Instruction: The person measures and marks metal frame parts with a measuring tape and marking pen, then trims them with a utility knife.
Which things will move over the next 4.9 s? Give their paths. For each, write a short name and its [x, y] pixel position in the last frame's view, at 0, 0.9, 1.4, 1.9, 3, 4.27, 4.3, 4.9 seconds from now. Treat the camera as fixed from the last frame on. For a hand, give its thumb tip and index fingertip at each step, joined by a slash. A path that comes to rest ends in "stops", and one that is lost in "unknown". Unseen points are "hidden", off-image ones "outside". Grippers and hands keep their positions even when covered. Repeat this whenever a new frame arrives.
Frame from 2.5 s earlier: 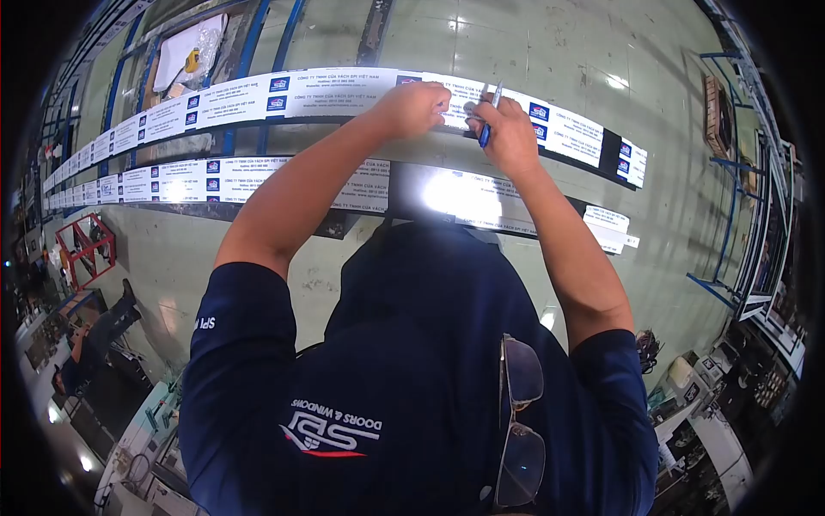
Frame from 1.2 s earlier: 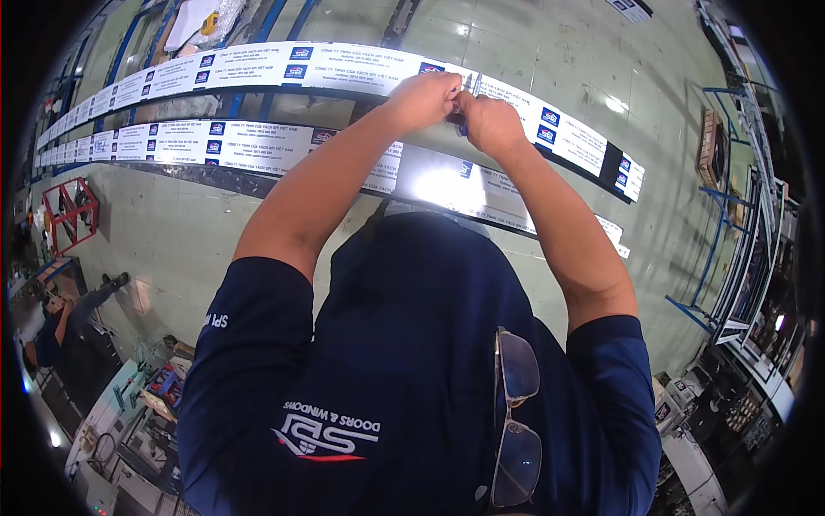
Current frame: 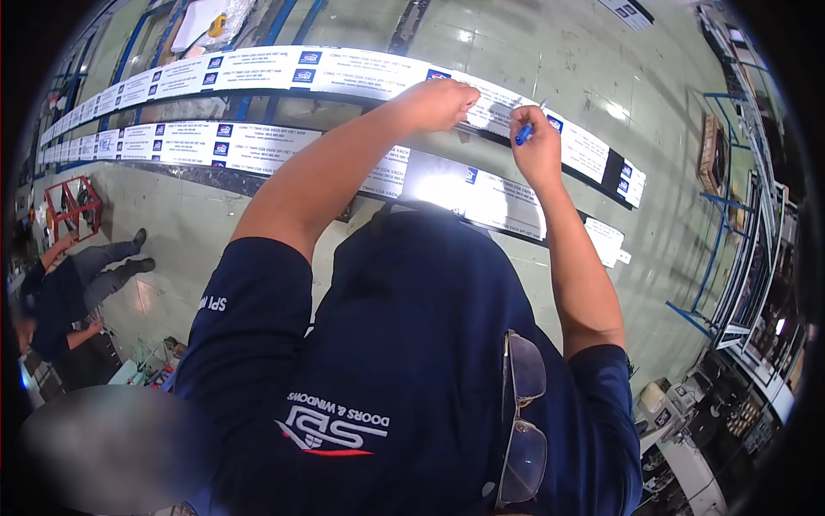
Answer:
blue and silver marker pen: [530, 123] [515, 117] [521, 127] [522, 130] [523, 133] [469, 113] [469, 115] [496, 113]
piece of white protective film: [477, 110] hidden hidden hidden hidden [454, 106] [454, 108] [465, 115]
left hand: [463, 114]/[460, 106] [474, 124]/[473, 121] [480, 129]/[476, 122] [475, 130]/[475, 124] [475, 130]/[473, 126] [453, 113]/[451, 100] [453, 115]/[451, 101] [462, 123]/[458, 112]
right hand: [517, 124]/[517, 116] [505, 124]/[507, 118] [511, 127]/[515, 121] [516, 136]/[516, 125] [517, 137]/[518, 130] [472, 125]/[471, 114] [471, 125]/[471, 115] [490, 119]/[486, 107]

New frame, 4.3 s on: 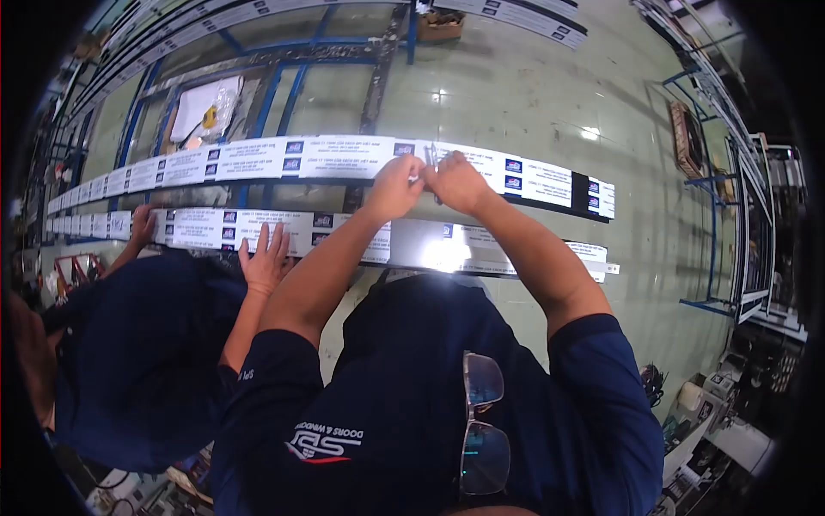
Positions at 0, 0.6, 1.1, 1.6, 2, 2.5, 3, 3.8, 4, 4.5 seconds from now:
blue and silver marker pen: [436, 177] [458, 170] [478, 177] [449, 174] [449, 180] [447, 172] [450, 170] [462, 161] [453, 160] [437, 160]
piece of white protective film: [420, 174] [431, 178] [443, 178] hidden hidden hidden hidden [430, 164] [429, 162] [420, 157]
left hand: [421, 180]/[417, 168] [430, 186]/[424, 177] [435, 182]/[429, 181] [433, 182]/[433, 181] [433, 182]/[437, 177] [428, 174]/[427, 167] [436, 179]/[428, 176] [424, 169]/[415, 171] [423, 165]/[408, 167] [420, 162]/[408, 165]
right hand: [439, 186]/[438, 176] [453, 176]/[448, 167] [463, 178]/[467, 170] [446, 181]/[444, 169] [446, 184]/[448, 175] [444, 179]/[444, 169] [443, 177]/[447, 170] [444, 173]/[456, 159] [435, 176]/[449, 160] [435, 164]/[436, 159]

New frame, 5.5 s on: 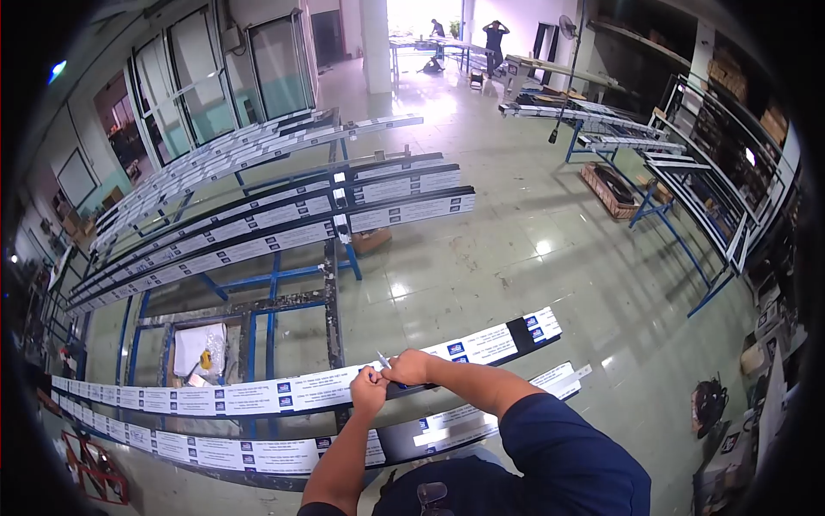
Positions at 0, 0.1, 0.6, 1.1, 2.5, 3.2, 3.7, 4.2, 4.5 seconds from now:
blue and silver marker pen: [388, 366] [389, 365] [396, 362] [398, 361] [400, 358] [393, 353] [408, 333] [413, 353] [404, 352]
left hand: [384, 377]/[372, 382] [384, 378]/[372, 381] [394, 383]/[378, 379] [390, 373]/[384, 379] [391, 368]/[385, 366] [388, 368]/[380, 370] [388, 372]/[383, 373] [398, 362]/[387, 360] [394, 367]/[386, 355]
right hand: [394, 377]/[390, 372] [395, 376]/[392, 371] [403, 377]/[397, 370] [398, 372]/[399, 365] [400, 367]/[402, 362] [396, 369]/[396, 366] [401, 342]/[405, 341] [403, 363]/[407, 348] [394, 369]/[400, 353]

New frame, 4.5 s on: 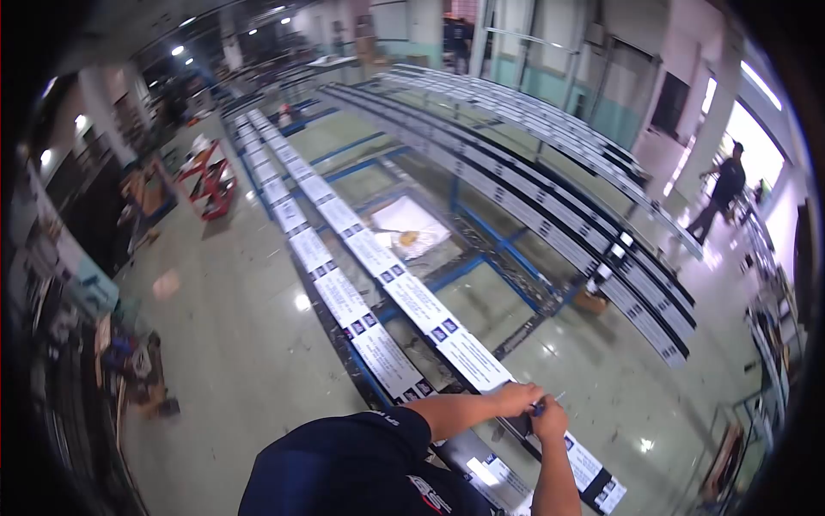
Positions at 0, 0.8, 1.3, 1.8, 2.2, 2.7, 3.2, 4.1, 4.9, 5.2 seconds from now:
blue and silver marker pen: [545, 406] [539, 404] [543, 395] [545, 394] [547, 394] [549, 395] [544, 401] [548, 404] [566, 477] outside
piece of white protective film: hidden hidden hidden hidden hidden [533, 396] [534, 396] [513, 408] [541, 415] [552, 419]
left hand: [529, 406]/[535, 394] [530, 396]/[531, 391] [528, 397]/[527, 390] [528, 396]/[528, 390] [527, 395]/[529, 389] [531, 398]/[533, 388] [535, 395]/[535, 390] [529, 393]/[532, 391] [547, 412]/[544, 398] [553, 419]/[553, 413]
right hand: [526, 407]/[541, 403] [534, 403]/[539, 399] [533, 405]/[535, 400] [536, 400]/[539, 397] [538, 397]/[541, 397] [539, 401]/[542, 398] [537, 401]/[540, 398] [535, 405]/[537, 404] [562, 466]/[570, 463] [551, 508]/[562, 503]

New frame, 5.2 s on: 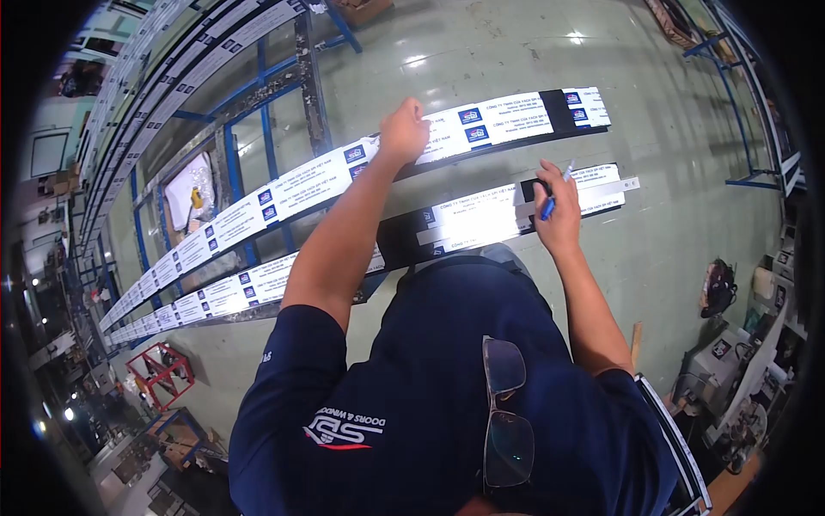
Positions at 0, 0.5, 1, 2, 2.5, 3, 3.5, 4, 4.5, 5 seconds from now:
blue and silver marker pen: [556, 195] [598, 203] [613, 207] [478, 254] [369, 267] [341, 313] [222, 308] [195, 298] [190, 336] [204, 332]
piece of white protective film: [423, 121] [377, 146] [352, 162] hidden hidden hidden hidden hidden hidden hidden
left hand: [423, 120]/[415, 117] [415, 156]/[376, 148] [362, 170]/[349, 174] [317, 209]/[319, 204] [353, 285]/[351, 271] [296, 293]/[305, 285] [211, 286]/[217, 281] [190, 285]/[193, 279] [180, 308]/[182, 303] [194, 305]/[196, 304]
right hand: [540, 187]/[542, 173] [584, 193]/[585, 180] [600, 201]/[601, 191] [449, 234]/[440, 224] [352, 266]/[360, 268] [337, 326]/[328, 319] [218, 313]/[209, 310] [197, 300]/[187, 296] [225, 276]/[228, 271] [224, 262]/[224, 247]

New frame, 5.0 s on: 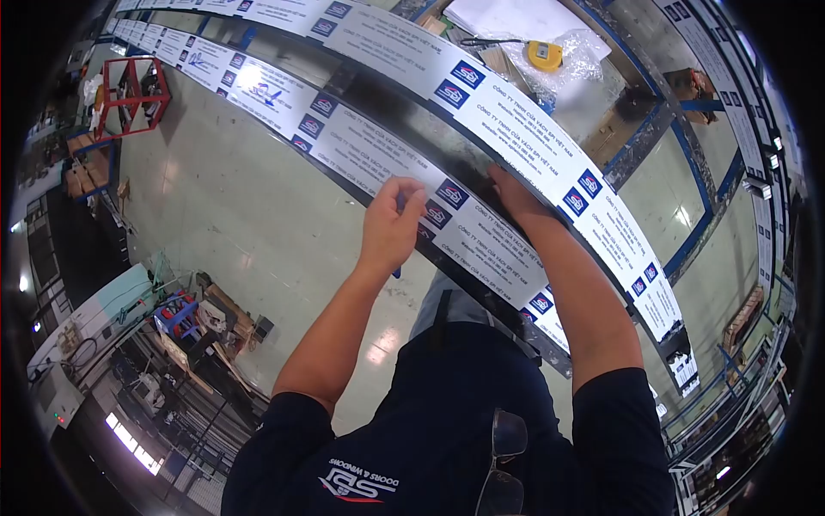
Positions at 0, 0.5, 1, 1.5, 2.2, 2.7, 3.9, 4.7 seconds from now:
blue and silver marker pen: [398, 258] [402, 238] [404, 234] [402, 241] [557, 355] hidden hidden hidden
thin dark knife blade: hidden hidden hidden hidden [620, 315] [666, 387] [668, 359] [680, 358]
left hand: [423, 192]/[422, 191] [423, 194]/[422, 188] [424, 190]/[424, 189] [425, 194]/[424, 190] [616, 325]/[620, 296] [679, 392]/[689, 377] [681, 367]/[679, 368] [686, 355]/[687, 355]
right hand: [492, 169]/[505, 147] [491, 160]/[503, 138] [501, 163]/[507, 150] [517, 209]/[510, 190] [614, 323]/[616, 316] [658, 398]/[654, 395] [662, 365]/[659, 363] [673, 365]/[673, 359]

